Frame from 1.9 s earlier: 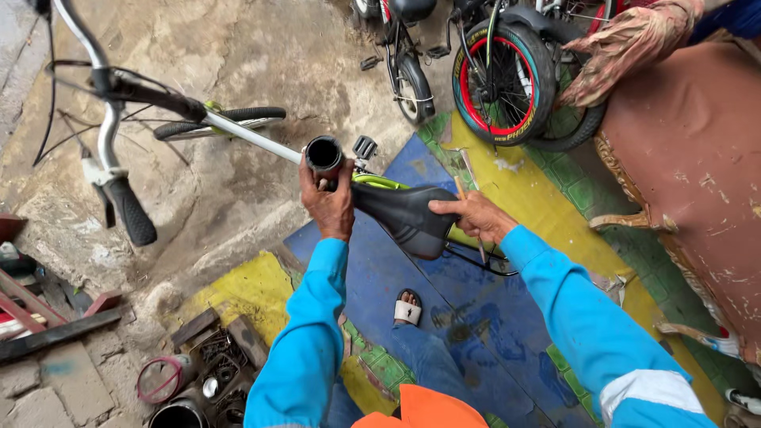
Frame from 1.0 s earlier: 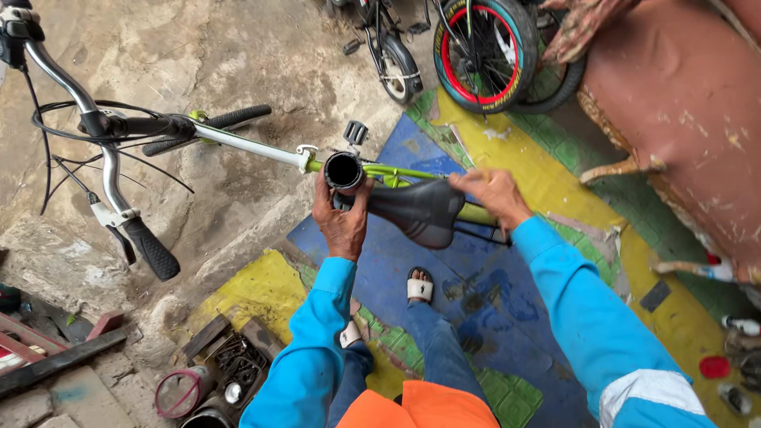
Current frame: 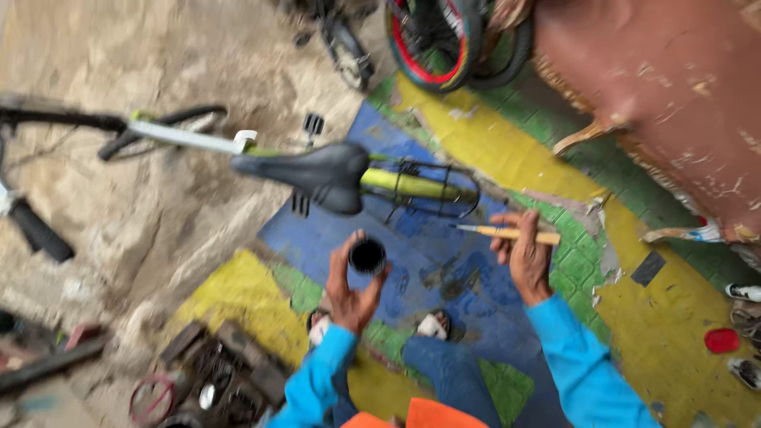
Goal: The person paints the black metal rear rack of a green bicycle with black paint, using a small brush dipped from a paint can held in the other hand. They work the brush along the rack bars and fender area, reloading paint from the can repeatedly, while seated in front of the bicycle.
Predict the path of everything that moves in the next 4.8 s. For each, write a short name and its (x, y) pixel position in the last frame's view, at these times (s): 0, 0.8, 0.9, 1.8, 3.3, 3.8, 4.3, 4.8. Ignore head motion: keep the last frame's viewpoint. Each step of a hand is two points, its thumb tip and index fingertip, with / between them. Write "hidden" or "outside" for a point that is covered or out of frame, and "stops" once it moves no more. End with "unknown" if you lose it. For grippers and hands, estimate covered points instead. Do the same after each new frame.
small can of black paint: (366, 257) (407, 230) (404, 228) (373, 225) (359, 226) (359, 225) (350, 224) (347, 222)
wooden-handled paintbrush: (509, 233) (481, 236) (475, 232) (404, 244) (371, 231) (373, 229) (380, 230) (370, 241)
left hand: (387, 266)/(359, 236) (418, 240)/(403, 218) (415, 235)/(400, 214) (382, 230)/(370, 219) (367, 232)/(354, 218) (367, 232)/(354, 217) (359, 230)/(344, 216) (357, 228)/(342, 216)
right hand: (534, 208)/(492, 219) (472, 232)/(470, 227) (465, 228)/(464, 224) (395, 240)/(397, 235) (361, 230)/(363, 226) (363, 229)/(364, 225) (373, 228)/(373, 224) (362, 239)/(360, 235)

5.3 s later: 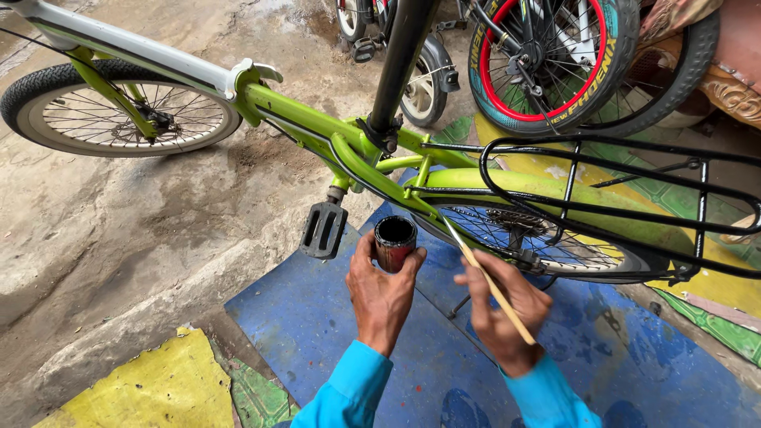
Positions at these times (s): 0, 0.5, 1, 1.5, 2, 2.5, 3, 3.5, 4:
small can of black paint: (395, 243) (376, 230) (376, 228) (383, 228) (390, 231) (392, 231) (394, 231) (392, 231) (383, 231)
wooden-handled paintbrush: (489, 279) (446, 250) (441, 252) (477, 257) (481, 254) (520, 267) (525, 276) (520, 281) (448, 262)
left hand: (423, 250)/(382, 231) (402, 239)/(365, 220) (402, 237)/(364, 218) (409, 238)/(375, 219) (416, 241)/(382, 220) (419, 242)/(384, 218) (421, 242)/(386, 219) (418, 241)/(384, 218) (409, 239)/(374, 218)
right hand: (474, 267)/(477, 250) (434, 244)/(439, 226) (431, 245)/(435, 230) (463, 246)/(470, 230) (469, 243)/(475, 228) (509, 254)/(517, 240) (516, 264)/(526, 250) (511, 270)/(520, 259) (440, 257)/(447, 244)

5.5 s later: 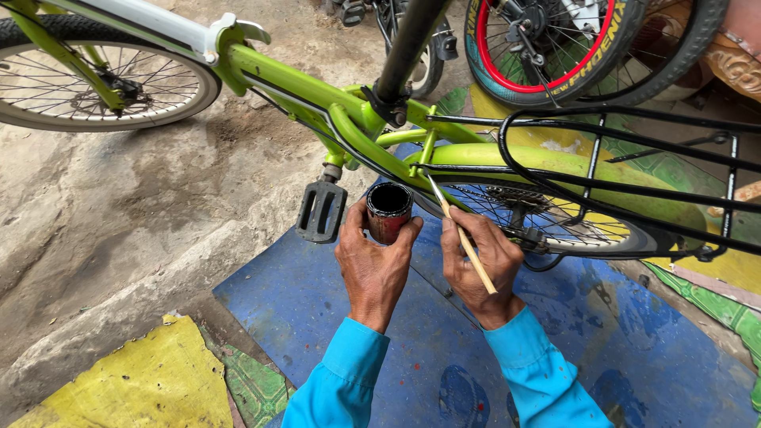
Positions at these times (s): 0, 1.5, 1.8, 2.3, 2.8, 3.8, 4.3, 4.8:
small can of black paint: (389, 210) (476, 224) (481, 222) (481, 219) (486, 218) (504, 228) (567, 282) (585, 296)
wooden-handled paintbrush: (461, 234) (597, 279) (652, 286) (688, 249) (745, 271) outside (721, 310) (691, 310)
left hand: (419, 222)/(376, 199) (504, 239)/(467, 207) (509, 239)/(471, 205) (509, 236)/(471, 202) (516, 236)/(476, 203) (532, 248)/(492, 211) (583, 312)/(566, 256) (602, 330)/(587, 268)
right hand: (447, 220)/(453, 208) (586, 263)/(599, 247) (637, 263)/(651, 251) (653, 228)/(661, 215) (711, 237)/(714, 229) outside (671, 302)/(674, 289) (647, 300)/(654, 292)

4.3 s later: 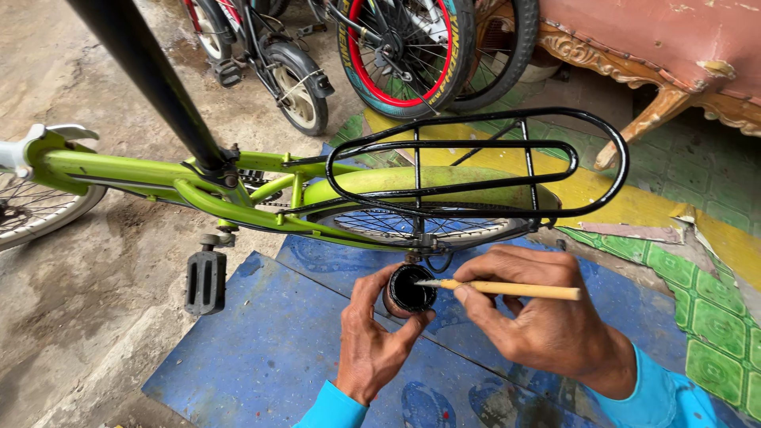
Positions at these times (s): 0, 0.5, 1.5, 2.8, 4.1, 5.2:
small can of black paint: (409, 291) (428, 299) (435, 291) stops
wooden-handled paintbrush: (497, 288) (485, 292) (575, 280) (647, 258) (686, 248) (645, 253)
left hand: (429, 314)/(403, 267) (448, 326)/(424, 273) (462, 315)/(434, 280) (459, 311)/(431, 274) stops
right hand: (461, 292)/(462, 279) (452, 294)/(455, 285) (554, 271)/(561, 252) (624, 248)/(632, 232) (666, 235)/(677, 221) (622, 239)/(634, 224)

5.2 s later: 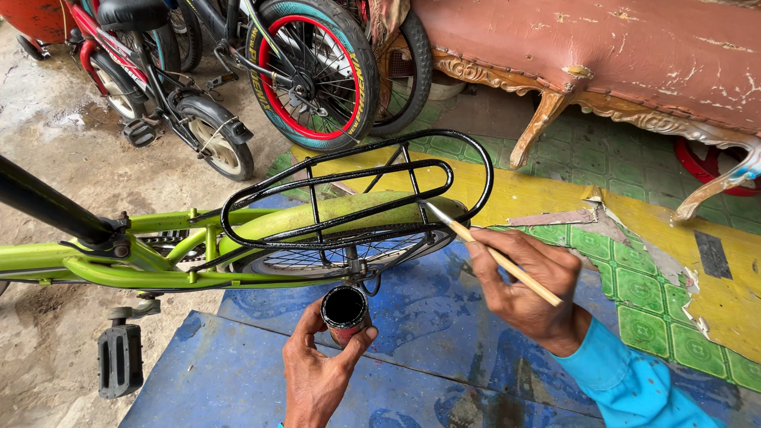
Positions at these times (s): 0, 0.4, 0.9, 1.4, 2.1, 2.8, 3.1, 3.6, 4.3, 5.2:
small can of black paint: (346, 314) (350, 315) (350, 315) (350, 314) (356, 318) (379, 332) (366, 323) (329, 315) (304, 326) (303, 325)
wooden-handled paintbrush: (491, 252) (482, 250) (518, 238) (517, 237) (489, 296) (429, 327) (446, 325) (443, 301) (350, 286) (341, 244)
left hand: (373, 332)/(345, 302) (377, 332)/(349, 302) (376, 332)/(349, 302) (376, 331)/(349, 302) (379, 339)/(346, 299) (399, 358)/(375, 303) (388, 347)/(359, 301) (353, 332)/(329, 304) (327, 343)/(299, 309) (325, 345)/(296, 310)
right hand: (473, 242)/(478, 228) (466, 241)/(470, 228) (500, 229)/(504, 217) (502, 230)/(508, 215) (468, 302)/(459, 287) (404, 336)/(400, 322) (423, 328)/(421, 314) (418, 294)/(414, 279) (335, 283)/(324, 270) (325, 243)/(318, 230)

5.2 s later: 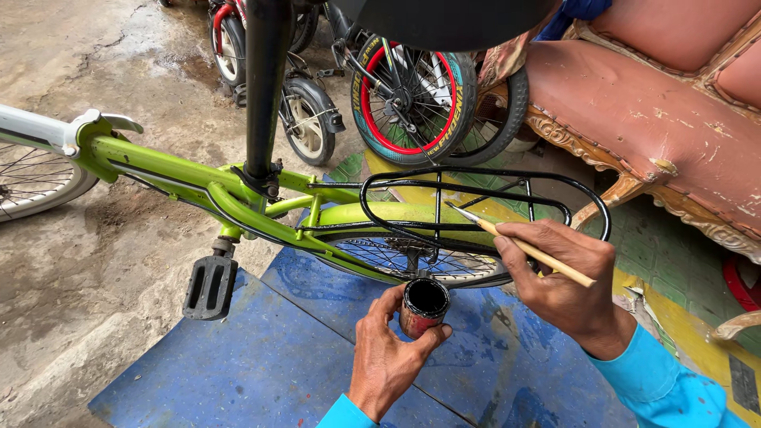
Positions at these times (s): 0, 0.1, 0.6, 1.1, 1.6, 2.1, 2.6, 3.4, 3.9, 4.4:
wooden-handled paintbrush: (521, 244) (516, 245) (477, 209) (482, 187) (469, 198) (451, 201) (418, 218) (436, 205) (440, 206) (422, 214)
right hand: (503, 239)/(502, 226) (496, 238)/(497, 225) (461, 209)/(460, 190) (471, 184)/(470, 178) (457, 199)/(458, 187) (435, 197)/(435, 185) (404, 213)/(407, 201) (417, 205)/(417, 193) (422, 205)/(421, 196) (407, 213)/(403, 200)

